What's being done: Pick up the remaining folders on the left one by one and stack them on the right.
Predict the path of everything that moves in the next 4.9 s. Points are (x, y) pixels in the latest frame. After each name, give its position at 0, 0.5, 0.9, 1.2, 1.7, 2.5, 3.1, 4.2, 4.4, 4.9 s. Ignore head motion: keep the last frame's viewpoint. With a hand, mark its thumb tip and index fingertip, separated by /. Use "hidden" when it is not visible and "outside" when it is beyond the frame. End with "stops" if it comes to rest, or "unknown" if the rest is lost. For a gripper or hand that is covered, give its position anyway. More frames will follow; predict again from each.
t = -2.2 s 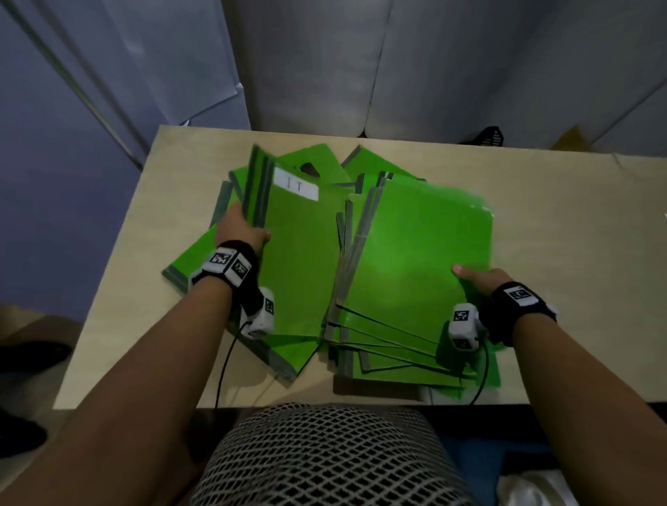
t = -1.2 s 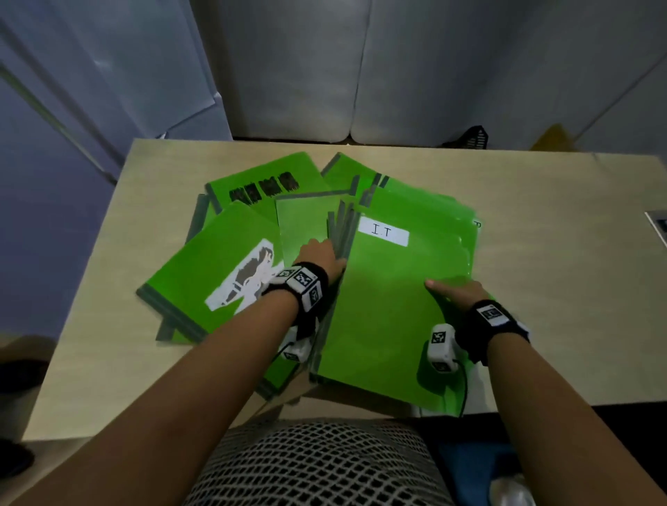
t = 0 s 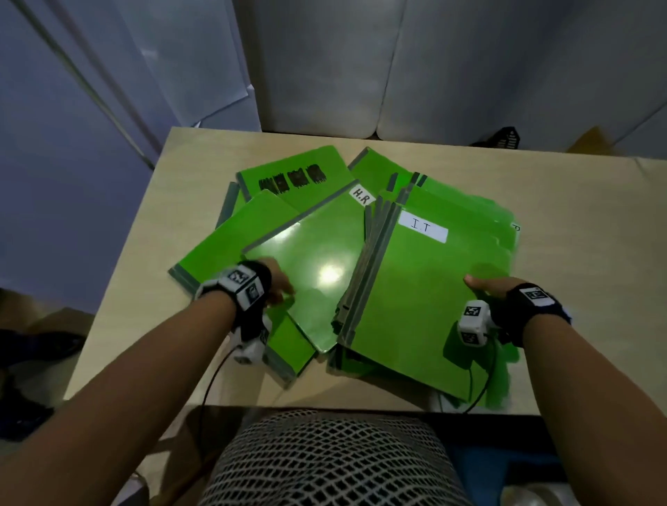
green folders labeled IT: (422, 297) (428, 299) (429, 303) (429, 309) (431, 318) (434, 318) (433, 311) hidden hidden hidden
green folder labeled H.R: (313, 261) (326, 262) (324, 267) (320, 279) (309, 298) (311, 282) (390, 135) (435, 310) (437, 312) (437, 302)
green folder with torn white label: (229, 256) (229, 256) (229, 256) (229, 256) (232, 267) (248, 221) outside hidden hidden hidden
green folder with black scribbles: (294, 183) (294, 183) (294, 183) (294, 183) (294, 183) (294, 183) hidden (308, 209) (307, 203) (317, 125)
thick stack of green folders: (425, 292) (429, 294) (430, 296) (428, 302) (430, 311) (433, 309) (433, 306) (433, 300) (435, 302) (434, 295)
left hand: (295, 294)/(280, 300) (311, 248)/(283, 212) (317, 243)/(296, 227) (296, 268)/(268, 252) (278, 302)/(257, 310) (280, 266)/(253, 266) (331, 99)/(314, 37) (293, 248)/(269, 260) (294, 238)/(257, 230) (269, 114)/(266, 76)
right hand: (465, 282)/(485, 296) (461, 283)/(484, 303) (465, 295)/(482, 299) (459, 295)/(477, 300) (473, 319)/(479, 299) (468, 307)/(482, 302) (472, 283)/(488, 296) (467, 291)/(497, 307) (467, 289)/(494, 303) (477, 298)/(486, 291)

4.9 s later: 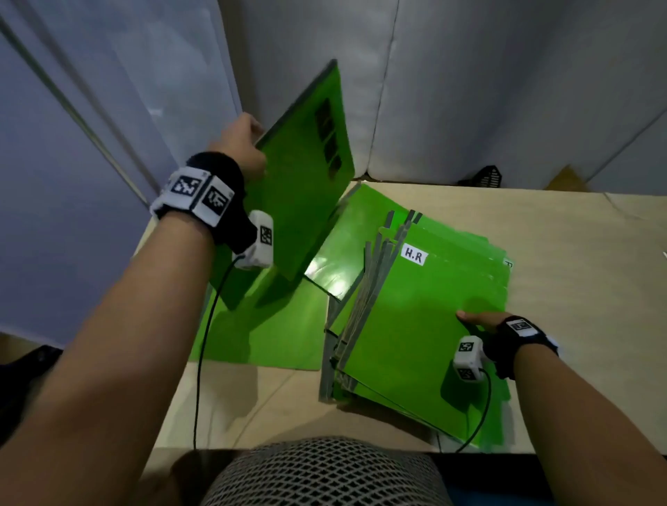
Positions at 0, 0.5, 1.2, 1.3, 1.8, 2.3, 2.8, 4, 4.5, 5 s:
green folder labeled H.R: (425, 336) (433, 381) hidden hidden hidden hidden hidden hidden hidden hidden
green folder with black scribbles: (297, 177) (389, 199) (428, 314) (427, 315) (427, 316) (419, 315) (419, 316) hidden hidden hidden
plain glossy green folder: (352, 238) (352, 238) (351, 239) (351, 238) (338, 235) (275, 294) (274, 294) (433, 331) (492, 307) (479, 305)
green folder labeled TASK: (269, 329) (269, 329) (269, 329) (269, 329) (269, 329) (214, 251) (209, 238) hidden hidden hidden
bunch of plain green folders: hidden hidden hidden hidden hidden hidden hidden (349, 282) (349, 282) (374, 307)
thick stack of green folders: (422, 329) (440, 349) (422, 331) (422, 330) (422, 330) (415, 336) (413, 340) (424, 344) (481, 329) (473, 326)
left hand: (258, 165)/(257, 133) (331, 230)/(321, 210) (330, 265)/(308, 251) (322, 263)/(295, 245) (305, 254)/(289, 246) (225, 337)/(199, 332) (238, 303)/(206, 295) (389, 313)/(336, 303) (438, 294)/(415, 307) (391, 315)/(344, 292)
right hand: (463, 331)/(473, 324) (457, 321)/(478, 326) (448, 308)/(476, 335) (449, 307)/(479, 332) (447, 303)/(480, 331) (439, 307)/(473, 327) (449, 326)/(468, 321) (448, 308)/(478, 329) (516, 289)/(536, 325) (509, 284)/(528, 315)

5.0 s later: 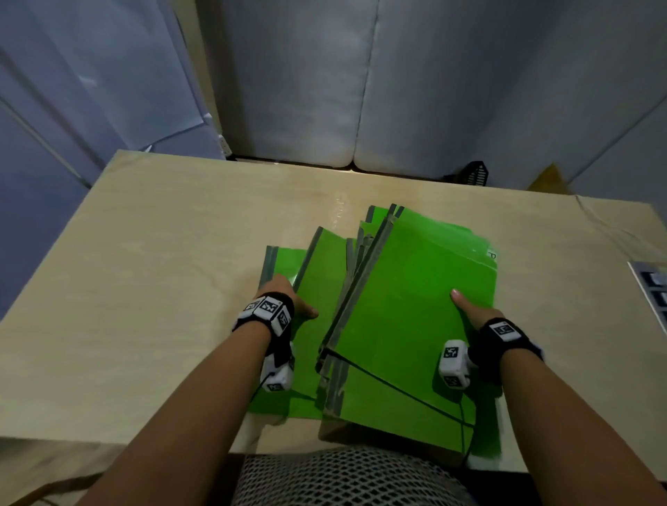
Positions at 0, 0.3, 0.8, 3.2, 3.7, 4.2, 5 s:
bunch of plain green folders: (313, 303) (313, 300) (307, 312) hidden (261, 292) (280, 203) (280, 299)
left hand: (318, 313)/(277, 285) (317, 321)/(302, 295) (315, 326)/(285, 317) unknown
right hand: (447, 287)/(472, 320) (446, 287)/(475, 320) (447, 291)/(468, 326) (457, 293)/(471, 309) (462, 332)/(460, 293) (453, 306)/(474, 315) (457, 315)/(466, 299)

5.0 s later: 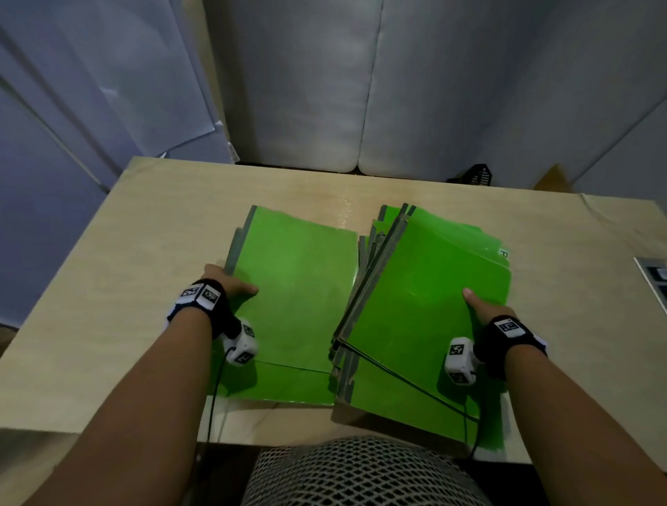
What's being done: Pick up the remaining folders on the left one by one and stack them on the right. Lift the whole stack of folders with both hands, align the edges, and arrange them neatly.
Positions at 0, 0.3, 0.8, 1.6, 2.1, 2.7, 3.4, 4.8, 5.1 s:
bunch of plain green folders: (292, 297) (304, 215) (395, 295) (421, 291) (432, 203) hidden hidden hidden hidden
thick stack of green folders: (422, 326) (423, 326) (432, 326) (418, 306) (431, 191) (431, 190) (432, 190) (430, 188) (427, 187)
left hand: (259, 292)/(222, 283) (275, 201)/(264, 183) (364, 257)/(343, 234) (389, 267)/(376, 272) (384, 205)/(343, 192) (381, 223)/(347, 175) (341, 134)/(361, 132) (402, 25)/(372, 72) (361, 38)/(382, 83)
right hand: (466, 310)/(475, 295) (462, 295)/(478, 308) (495, 277)/(493, 304) (447, 281)/(480, 300) (468, 210)/(497, 203) (511, 189)/(499, 184) (525, 134)/(509, 142) (580, 45)/(527, 92) (578, 64)/(542, 106)

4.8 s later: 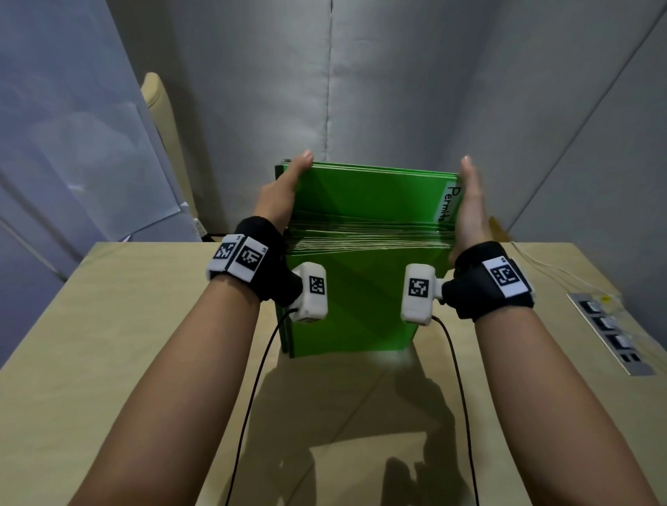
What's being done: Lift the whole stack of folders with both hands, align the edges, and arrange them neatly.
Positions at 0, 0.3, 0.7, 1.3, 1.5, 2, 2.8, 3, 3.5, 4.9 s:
thick stack of green folders: (367, 259) (365, 258) (362, 257) (367, 258) (367, 255) (367, 253) (366, 255) (365, 254) (364, 254) (419, 287)
left hand: (320, 143)/(308, 170) (293, 150)/(314, 181) (297, 204)/(304, 208) (295, 214)/(303, 213) (290, 220)/(306, 214) (292, 207)/(311, 216) (289, 211)/(305, 219) (290, 211)/(308, 219) (300, 205)/(299, 200) (399, 305)/(376, 311)
right hand: (452, 152)/(431, 179) (458, 162)/(446, 187) (459, 159)/(445, 187) (454, 228)/(420, 227) (443, 215)/(431, 219) (438, 201)/(427, 215) (434, 217)/(428, 225) (442, 227)/(438, 226) (440, 213)/(434, 221) (467, 308)/(470, 304)

